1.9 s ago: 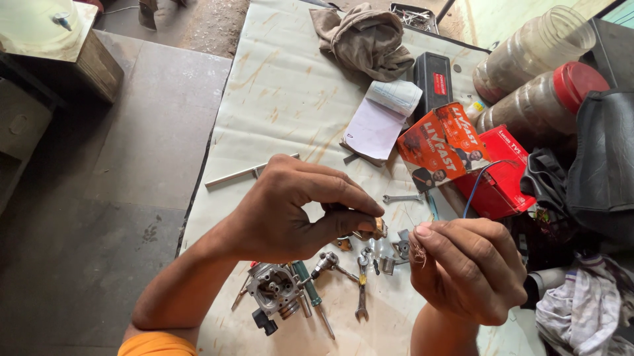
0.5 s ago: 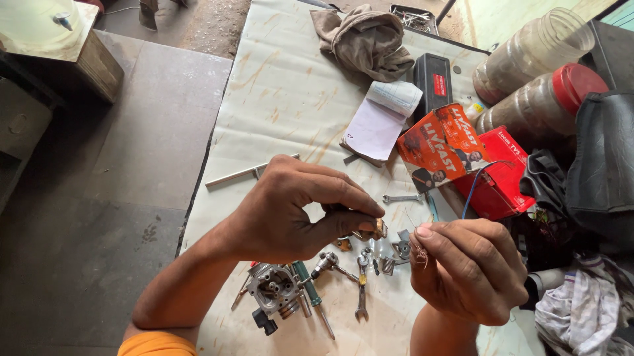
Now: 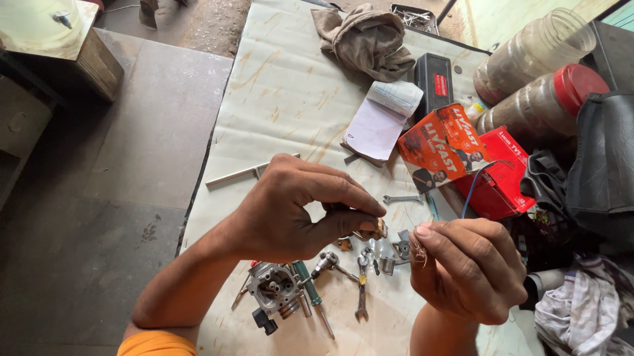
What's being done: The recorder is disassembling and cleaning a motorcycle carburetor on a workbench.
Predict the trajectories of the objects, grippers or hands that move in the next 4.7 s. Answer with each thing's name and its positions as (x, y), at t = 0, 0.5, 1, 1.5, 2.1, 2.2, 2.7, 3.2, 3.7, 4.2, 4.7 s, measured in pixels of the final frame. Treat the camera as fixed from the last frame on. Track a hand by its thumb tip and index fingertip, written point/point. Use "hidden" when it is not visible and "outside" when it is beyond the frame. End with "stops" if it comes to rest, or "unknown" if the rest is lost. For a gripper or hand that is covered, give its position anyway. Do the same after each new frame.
blue wire with frayed copper ends: (465, 211) (462, 214) (464, 214) (464, 212) (464, 214) (464, 216) (465, 213) (463, 211) (442, 202) (456, 201) (467, 210)
right hand: (414, 223)/(427, 226) (412, 227)/(423, 231) (417, 227)/(430, 226) (417, 227)/(430, 226) (417, 228)/(430, 229) (418, 230)/(430, 231) (417, 226)/(429, 228) (415, 225)/(424, 224) (407, 220)/(417, 219) (428, 219)/(436, 217) (423, 224)/(435, 221)

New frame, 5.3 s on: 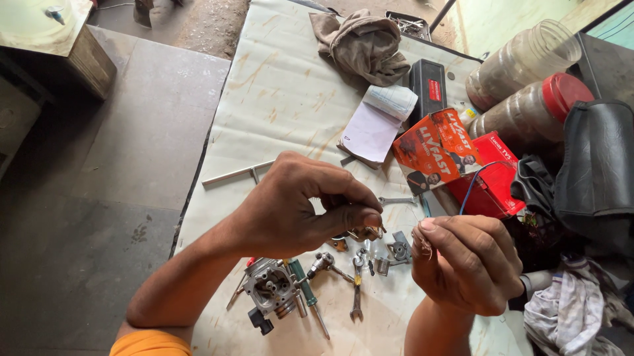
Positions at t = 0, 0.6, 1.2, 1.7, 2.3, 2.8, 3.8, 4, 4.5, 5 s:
blue wire with frayed copper ends: (463, 208) (459, 207) (444, 205) (462, 212) (457, 213) (457, 213) (456, 214) (456, 214) (449, 202) (469, 211)
left hand: (377, 220)/(376, 210) (376, 219)/(376, 212) (376, 218)/(377, 210) (375, 224)/(379, 215) (381, 227)/(383, 219) (381, 227)/(382, 218) (380, 218)/(381, 213) (379, 214)/(379, 209) (377, 215)/(379, 209) (366, 207)/(379, 195)
right hand: (421, 222)/(432, 220) (415, 221)/(426, 219) (391, 225)/(397, 225) (425, 229)/(433, 226) (421, 228)/(434, 227) (422, 227)/(434, 229) (419, 228)/(430, 227) (415, 227)/(429, 228) (406, 219)/(407, 220) (428, 225)/(442, 224)

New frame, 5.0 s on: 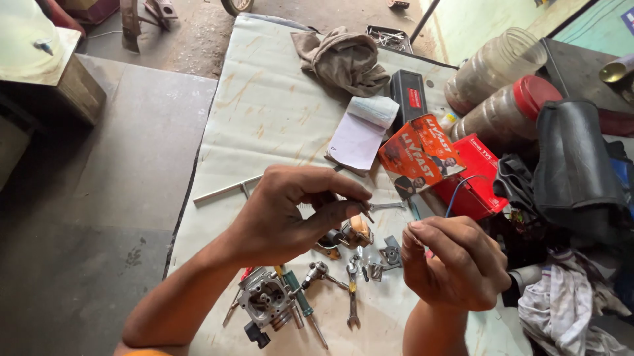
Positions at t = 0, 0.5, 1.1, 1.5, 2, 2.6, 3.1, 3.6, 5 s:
small brass carburetor jet: (369, 218) (318, 249) (272, 277) (247, 293) hidden hidden hidden hidden hidden
blue wire with frayed copper ends: (449, 209) (461, 202) (374, 275) (361, 288) (357, 293) (360, 286) (347, 299) (353, 296) (317, 312)
metal carburetor body: (266, 301) (266, 301) (266, 301) (266, 301) (266, 301) (266, 301) (266, 301) (266, 301) (318, 244)
red-handled screwdriver: (242, 283) (242, 283) (242, 283) (242, 283) (242, 283) (242, 283) (242, 283) (242, 283) (293, 221)
left hand: (353, 210)/(364, 197) outside (336, 256)/(343, 241) (246, 296)/(239, 287) (268, 290)/(285, 268) (271, 295)/(292, 269) (259, 291)/(274, 262) (244, 257)/(238, 253) (276, 197)/(281, 195)
right hand: (412, 223)/(424, 222) (432, 213)/(445, 212) (338, 311)/(338, 301) (307, 318)/(313, 293) (309, 320)/(305, 295) (309, 317)/(305, 296) (335, 293)/(337, 282) (401, 318)/(399, 300) (335, 315)/(294, 274)

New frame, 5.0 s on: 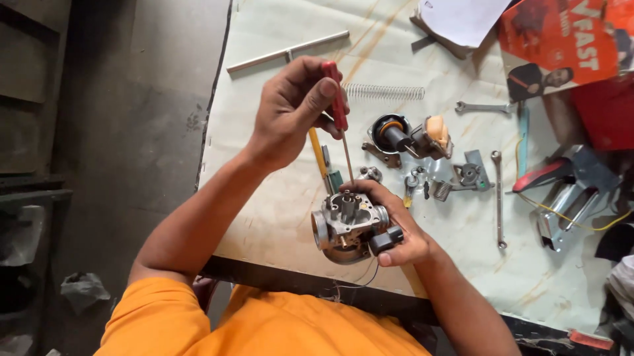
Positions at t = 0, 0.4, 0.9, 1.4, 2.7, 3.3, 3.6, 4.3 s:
red-handled screwdriver: (343, 130) (340, 129) (337, 138) (342, 145) (348, 156) stops
left hand: (327, 85)/(336, 80) (329, 89)/(325, 90) (334, 105)/(323, 101) (340, 114)/(331, 106) (342, 147)/(342, 121) (344, 164)/(348, 112) (339, 146)/(341, 108) (339, 146)/(335, 116)
right hand: (383, 257)/(345, 187) (379, 262)/(348, 195) (382, 265)/(350, 198) (382, 267)/(349, 199) (383, 271)/(348, 200) stops

